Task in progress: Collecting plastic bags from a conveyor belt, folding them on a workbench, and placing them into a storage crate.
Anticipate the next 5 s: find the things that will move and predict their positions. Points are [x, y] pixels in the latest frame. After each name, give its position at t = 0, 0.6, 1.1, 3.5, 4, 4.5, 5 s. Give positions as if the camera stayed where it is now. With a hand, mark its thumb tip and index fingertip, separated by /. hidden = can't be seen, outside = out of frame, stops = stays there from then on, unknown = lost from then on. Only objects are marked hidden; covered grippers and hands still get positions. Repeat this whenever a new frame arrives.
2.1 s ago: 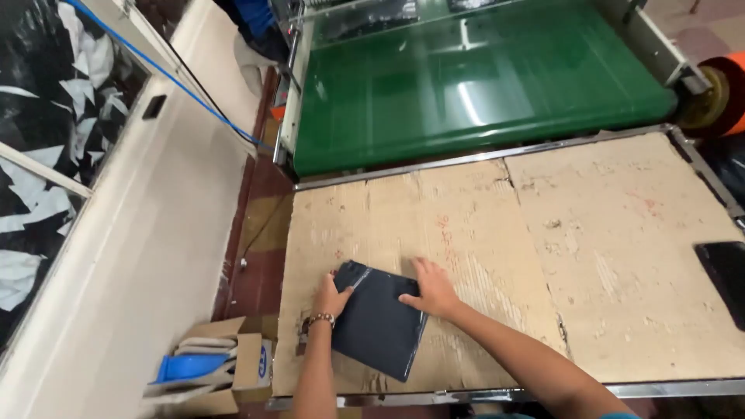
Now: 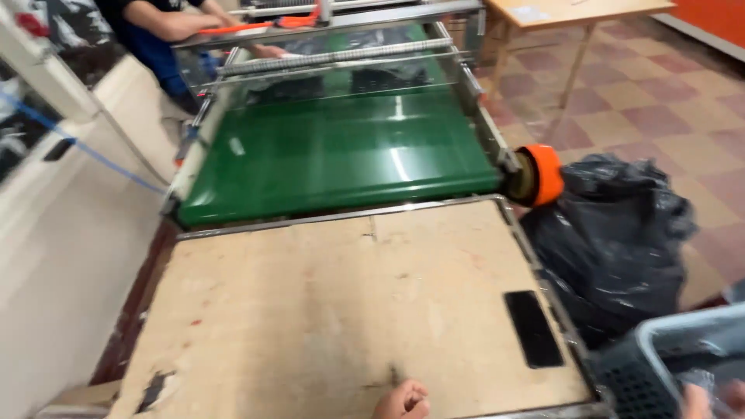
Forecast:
stack of black plastic bags: [285, 81] [285, 81] [285, 81] [252, 308] [245, 328] [260, 310] [267, 301]
left hand: [425, 402]/[425, 399] [281, 395]/[283, 390] [262, 347]/[262, 349] unknown

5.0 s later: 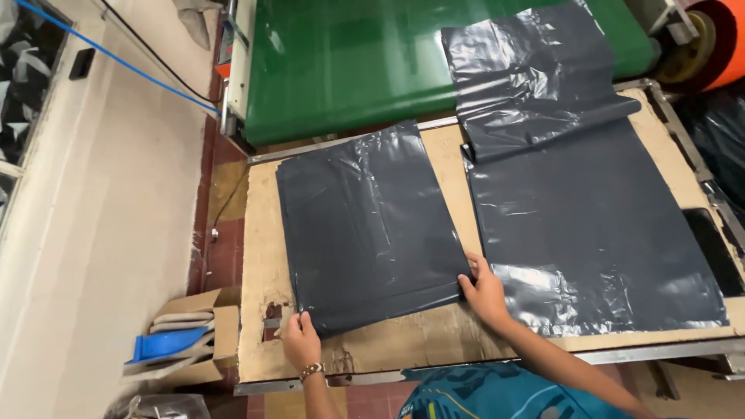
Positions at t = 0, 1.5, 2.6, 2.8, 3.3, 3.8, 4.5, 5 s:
stack of black plastic bags: [372, 230] [380, 258] [382, 292] [377, 292] [392, 324] [377, 301] [356, 286] [356, 286]
stack of black plastic bags: [570, 180] [570, 180] [570, 180] [570, 180] [570, 180] [570, 180] [590, 183] [584, 170]
left hand: [305, 314]/[305, 319] [294, 233]/[332, 230] [350, 313]/[320, 287] [345, 367]/[334, 343] [353, 301]/[372, 325] [328, 299]/[318, 307] [520, 279]/[534, 274] [534, 254]/[554, 257]
right hand: [462, 277]/[466, 255] [406, 208]/[404, 204] [417, 256]/[424, 219] [392, 310]/[390, 270] [420, 372]/[408, 365] [465, 334]/[459, 322] [527, 328]/[533, 326] [659, 319]/[684, 308]

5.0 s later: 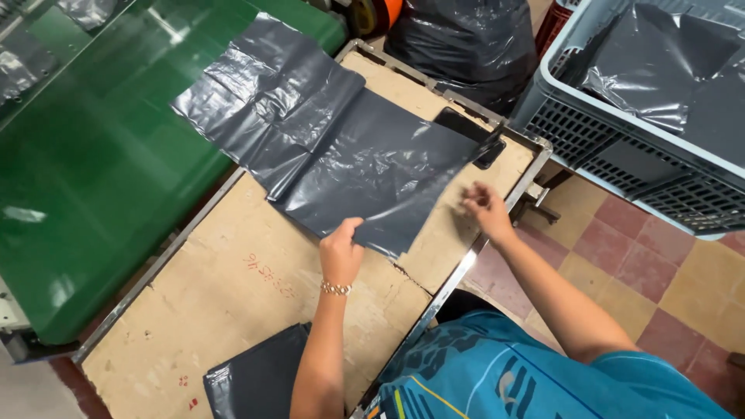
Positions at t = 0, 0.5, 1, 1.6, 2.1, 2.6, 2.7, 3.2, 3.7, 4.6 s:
stack of black plastic bags: [256, 378] [256, 378] [256, 378] [256, 378] [256, 378] [256, 378] [256, 378] [256, 378] [256, 378] [289, 418]
stack of black plastic bags: [338, 145] [428, 262] [357, 214] [353, 209] [364, 212] [378, 235] [375, 235] [387, 233] [408, 217] [295, 334]
left hand: [355, 234]/[366, 226] [405, 356]/[409, 341] [270, 218]/[264, 230] [271, 209]/[258, 216] [276, 218]/[316, 204] [297, 254]/[281, 253] [303, 266]/[283, 264] [405, 288]/[400, 292] [361, 220]/[358, 228] [237, 398]/[222, 417]
right hand: [465, 205]/[473, 185] [592, 199]/[562, 206] [365, 128]/[370, 125] [349, 127]/[362, 113] [367, 133]/[368, 126] [439, 186]/[435, 189] [450, 192]/[438, 193] [403, 295]/[387, 271] [450, 223]/[445, 231] [336, 322]/[325, 309]

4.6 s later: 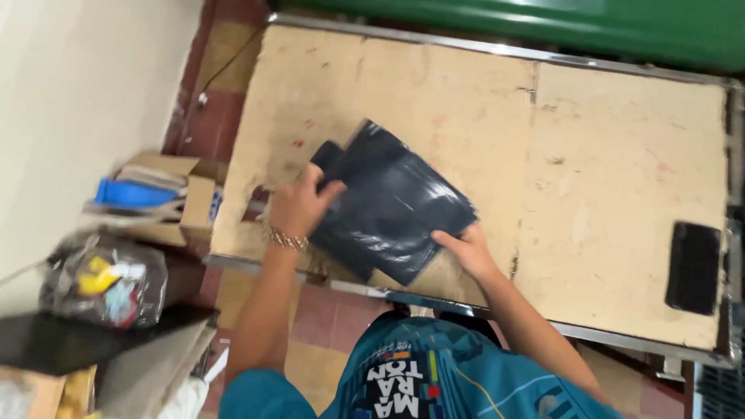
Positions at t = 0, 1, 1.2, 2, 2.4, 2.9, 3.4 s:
stack of black plastic bags: [338, 239] [348, 203] [351, 212] outside outside outside outside
stack of black plastic bags: [393, 200] [351, 200] [355, 210] outside outside outside outside
left hand: [345, 189]/[320, 184] [337, 185]/[309, 159] [327, 167]/[307, 156] outside outside outside outside
right hand: [435, 235]/[437, 217] [350, 281]/[332, 254] [352, 273]/[346, 237] outside outside outside outside

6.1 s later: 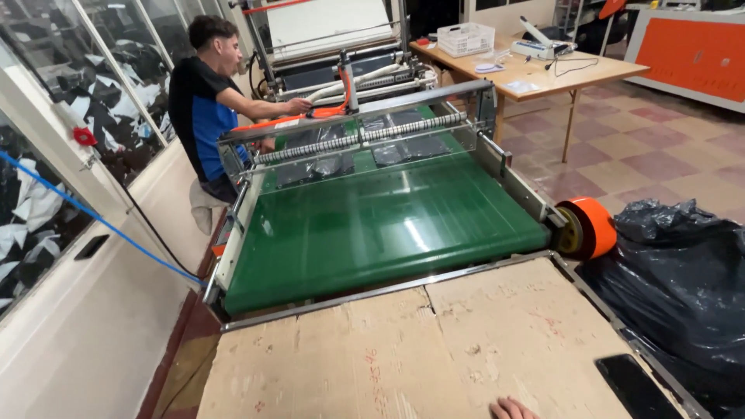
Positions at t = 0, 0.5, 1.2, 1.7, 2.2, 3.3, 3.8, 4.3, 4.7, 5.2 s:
stack of black plastic bags: [312, 157] [312, 157] [312, 157] [312, 157] [297, 230] [253, 394] outside outside [258, 406] [278, 359]
stack of black plastic bags: [402, 137] [402, 137] [402, 137] [402, 137] [447, 235] [500, 311] stops
right hand: outside/[490, 399] outside/[487, 399] [469, 318]/[471, 311] [460, 268]/[454, 271] [497, 340]/[499, 344] outside outside outside [394, 352]/[398, 353] [398, 363]/[411, 365]

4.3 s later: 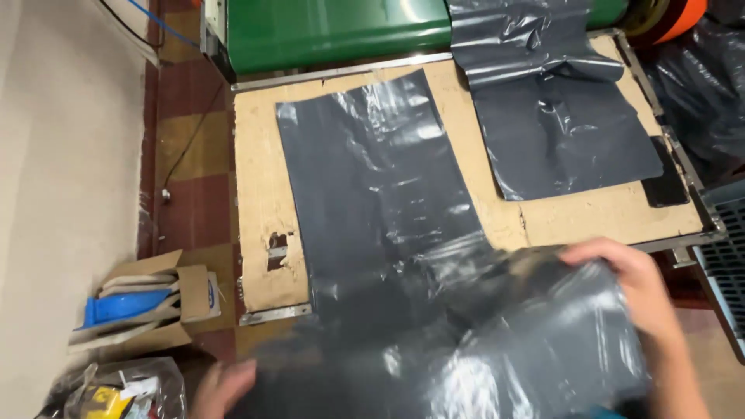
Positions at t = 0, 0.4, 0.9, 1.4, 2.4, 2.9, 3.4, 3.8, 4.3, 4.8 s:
stack of black plastic bags: [402, 268] [384, 148] [390, 106] [385, 118] [387, 114] [402, 147] [412, 170] [410, 181] [426, 242] [453, 213]
left hand: [270, 398]/[260, 337] [269, 151]/[268, 153] [295, 188]/[287, 201] [317, 278]/[310, 288] [376, 179]/[376, 179] [276, 194]/[290, 200] [387, 207]/[375, 182] [346, 283]/[326, 248] [370, 253]/[372, 266] [337, 223]/[330, 221]
right hand: [573, 281]/[565, 259] [444, 124]/[446, 126] [442, 136]/[451, 140] [481, 240]/[487, 243] [410, 109]/[414, 100] [460, 220]/[459, 217] [376, 208]/[377, 180] [422, 207]/[431, 175] [398, 299]/[388, 290] [439, 243]/[432, 247]

